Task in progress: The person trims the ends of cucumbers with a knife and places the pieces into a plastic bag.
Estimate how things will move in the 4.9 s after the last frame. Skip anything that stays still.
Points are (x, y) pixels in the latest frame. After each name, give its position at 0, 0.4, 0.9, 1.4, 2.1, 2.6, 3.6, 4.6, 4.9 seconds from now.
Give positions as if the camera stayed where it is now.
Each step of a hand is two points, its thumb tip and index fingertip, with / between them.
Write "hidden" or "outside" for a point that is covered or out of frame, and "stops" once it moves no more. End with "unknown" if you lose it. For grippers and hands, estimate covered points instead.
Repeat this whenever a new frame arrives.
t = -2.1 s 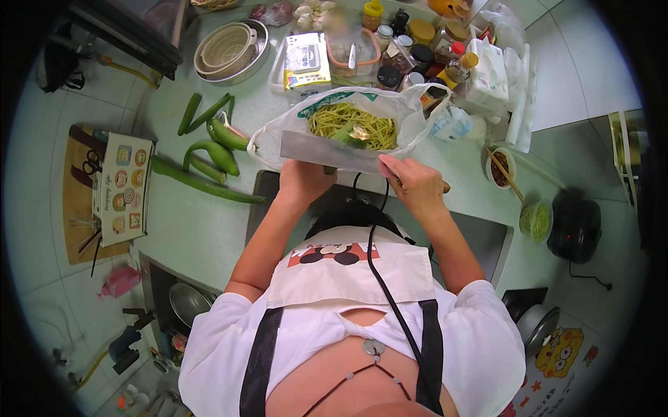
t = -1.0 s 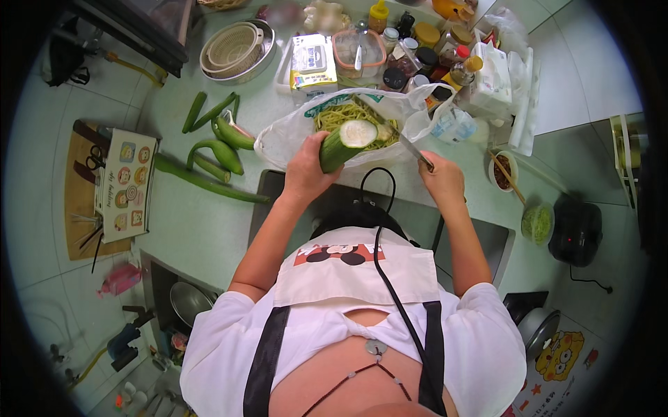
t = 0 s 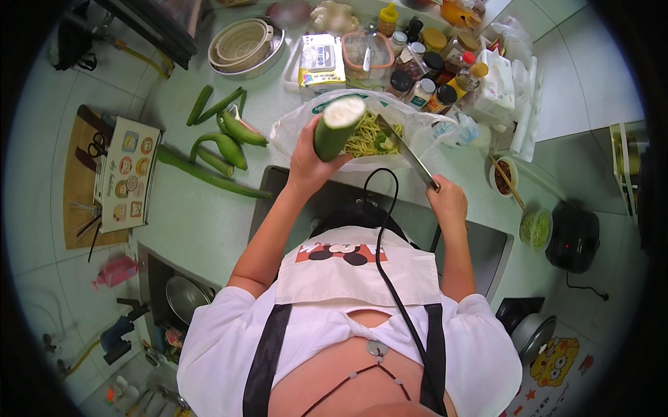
cleaver with wooden handle: (405, 149) (412, 144) (419, 128) (388, 148) (399, 135) (403, 133) (386, 139) (413, 122) (418, 129)
thick green cucumber piece: (337, 127) (320, 116) (334, 128) (331, 135) (326, 142) (330, 148) (348, 117) stops
white plastic bag of vegetable scraps: (361, 130) (361, 130) (361, 130) (361, 130) (361, 130) (361, 130) (361, 130) (341, 129) (346, 128)
left hand: (345, 152)/(325, 118) (307, 109)/(312, 100) (320, 131)/(320, 125) (323, 138)/(325, 134) (300, 141)/(329, 123) (317, 150)/(331, 135) (323, 140)/(310, 122) (259, 133)/(261, 122) (267, 138)/(263, 131)
right hand: (432, 186)/(432, 181) (432, 185)/(435, 178) (428, 176)/(431, 163) (408, 176)/(407, 166) (417, 176)/(418, 168) (419, 176)/(422, 165) (413, 169)/(412, 159) (439, 157)/(440, 149) (443, 166)/(446, 161)

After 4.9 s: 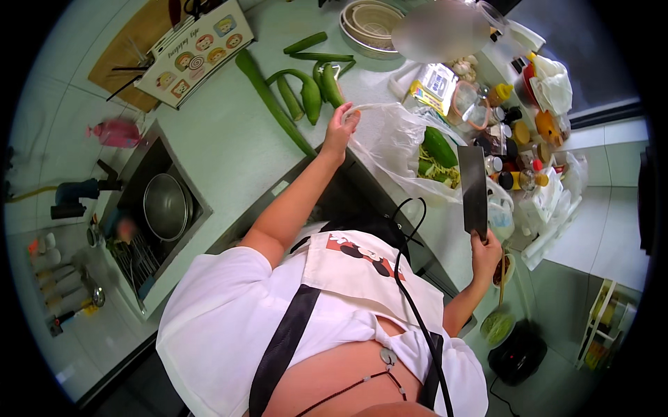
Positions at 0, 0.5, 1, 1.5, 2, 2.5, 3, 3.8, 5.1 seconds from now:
cleaver with wooden handle: (473, 191) (461, 179) (456, 186) (463, 183) (449, 191) (429, 187) (441, 178) (401, 158) (414, 188)
short green cucumber piece: (289, 98) (289, 98) (295, 102) (293, 73) (424, 167) (425, 181) (410, 165) (300, 120) (389, 181)
left hand: (355, 112)/(352, 104) (315, 126)/(316, 122) (296, 98)/(297, 96) (302, 83)/(299, 67) (411, 167)/(404, 171) (420, 180)/(414, 181) (404, 179)/(409, 161) (278, 118)/(290, 117) (395, 186)/(396, 179)
right hand: (474, 232)/(477, 229) (461, 220)/(465, 217) (456, 228)/(461, 228) (460, 223)/(466, 218) (449, 232)/(456, 223) (435, 221)/(439, 214) (446, 216)/(450, 209) (417, 200)/(422, 192) (434, 224)/(442, 214)

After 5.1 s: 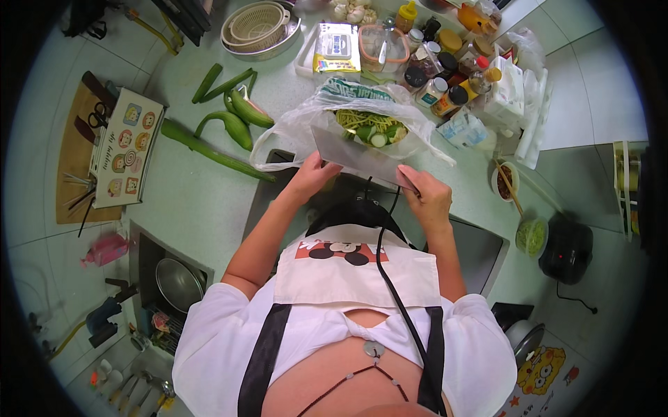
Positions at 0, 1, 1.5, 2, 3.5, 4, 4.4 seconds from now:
cleaver with wooden handle: (361, 160) (352, 143) (359, 129) (199, 183) (190, 208) stops
short green cucumber piece: (332, 167) (314, 158) (304, 153) (207, 211) (204, 227) stops
long green cucumber with thick end: (212, 153) (212, 153) (212, 153) (212, 153) (211, 144) (209, 138) (210, 145)
left hand: (343, 167)/(344, 159) (353, 159)/(352, 151) (321, 161)/(316, 154) (226, 211)/(221, 208) (226, 230)/(199, 230) (226, 226)/(199, 224) (225, 221)/(198, 217)
right hand: (401, 181)/(402, 168) (394, 166)/(394, 156) (398, 164)/(400, 154) (273, 191)/(253, 175) (261, 170)/(256, 155) (254, 162)/(253, 146) (267, 155)/(263, 143)

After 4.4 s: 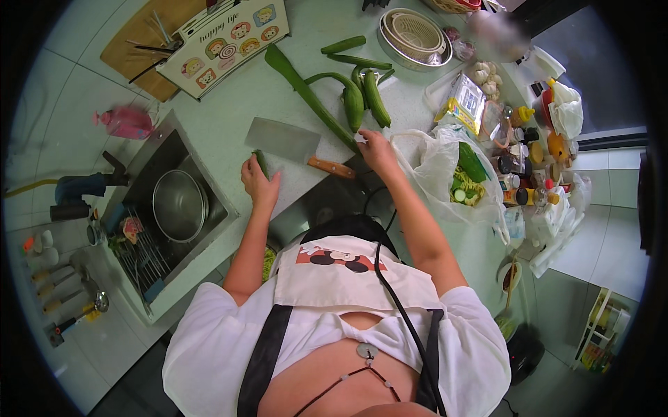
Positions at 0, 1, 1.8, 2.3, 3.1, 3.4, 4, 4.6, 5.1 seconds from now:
cleaver with wooden handle: (292, 144) (292, 144) (292, 144) (292, 144) (289, 143) (295, 142) (479, 121) (443, 207) (447, 192)
long green cucumber with thick end: (310, 98) (331, 103) (292, 77) (243, 104) (245, 158) (260, 169) (332, 172) (411, 210) (424, 202)
slender green cucumber half: hidden hidden (371, 199) (355, 126) (333, 128) stops
left hand: (277, 174)/(253, 154) (286, 142)/(280, 133) (280, 70)/(300, 71) (242, 117)/(250, 117) (246, 186)/(249, 165) (257, 193)/(258, 171) (325, 184)/(333, 169) (424, 204)/(419, 204) (433, 196)/(426, 203)
right hand: (359, 144)/(360, 132) (364, 145)/(350, 147) (323, 149)/(340, 125) (327, 117)/(331, 92) (331, 165)/(323, 142) (328, 165)/(323, 131) (430, 176)/(437, 169) (468, 240)/(473, 230) (468, 224)/(472, 216)

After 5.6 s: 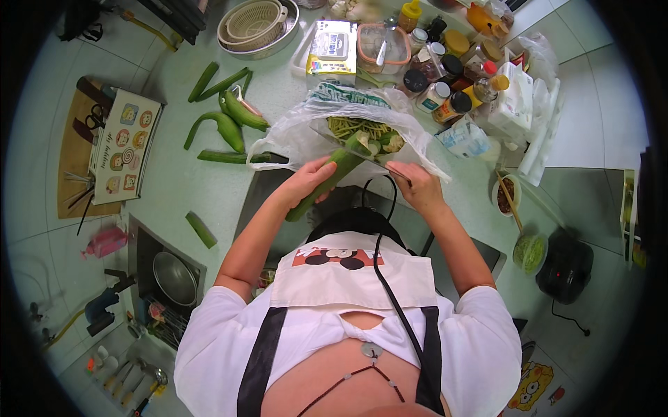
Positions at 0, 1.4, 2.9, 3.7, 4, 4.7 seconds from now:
cleaver with wooden handle: (353, 151) (388, 155) (208, 194) (240, 150) (246, 150) (257, 146)
long green cucumber with thick end: (332, 175) (335, 169) (197, 189) (195, 206) stops
slender green cucumber half: (236, 157) (236, 157) (236, 157) (236, 157) (244, 153) (241, 170)
left hand: (335, 162)/(340, 172) (341, 155)/(351, 160) (213, 202)/(193, 189) (220, 182)/(218, 170) (233, 157)/(237, 144) (237, 189)/(246, 170)
right hand: (392, 173)/(391, 163) (399, 167)/(398, 161) (288, 191)/(290, 180) (310, 161)/(317, 151) (313, 163)/(319, 154) (337, 171)/(341, 158)

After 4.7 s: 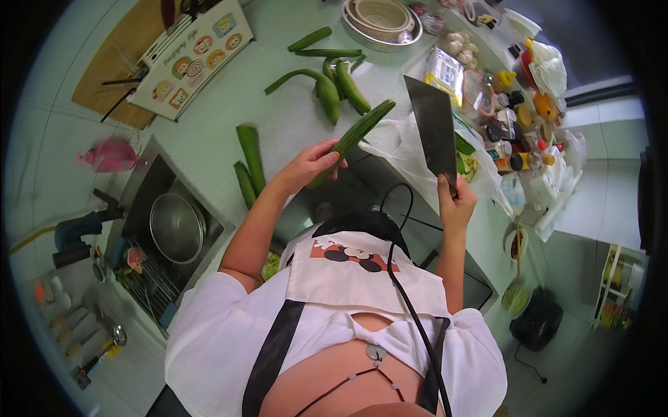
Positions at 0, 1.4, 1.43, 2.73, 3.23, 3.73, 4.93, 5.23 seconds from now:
cleaver with wooden handle: (434, 130) (455, 167) (455, 166) (448, 157) (454, 154) (467, 155) (468, 148) (469, 145)
slender green cucumber half: (351, 140) (423, 167) (423, 166) (435, 173) (364, 114) (299, 106) (303, 134) (303, 134)
white plastic bag of vegetable scraps: (438, 156) (438, 156) (438, 156) (438, 156) (438, 156) (438, 156) (451, 143) (443, 142)
left hand: (338, 156)/(348, 142) (420, 165)/(411, 173) (420, 166)/(411, 173) (419, 171)/(425, 156) (360, 119)/(360, 97) (300, 123)/(286, 103) (447, 167)/(456, 155) (433, 166)/(439, 156)
right hand: (441, 177)/(445, 168) (467, 203)/(467, 199) (467, 202)/(467, 198) (456, 189)/(459, 189) (464, 190)/(465, 190) (476, 191)/(476, 190) (476, 184)/(475, 186) (476, 182)/(477, 184)

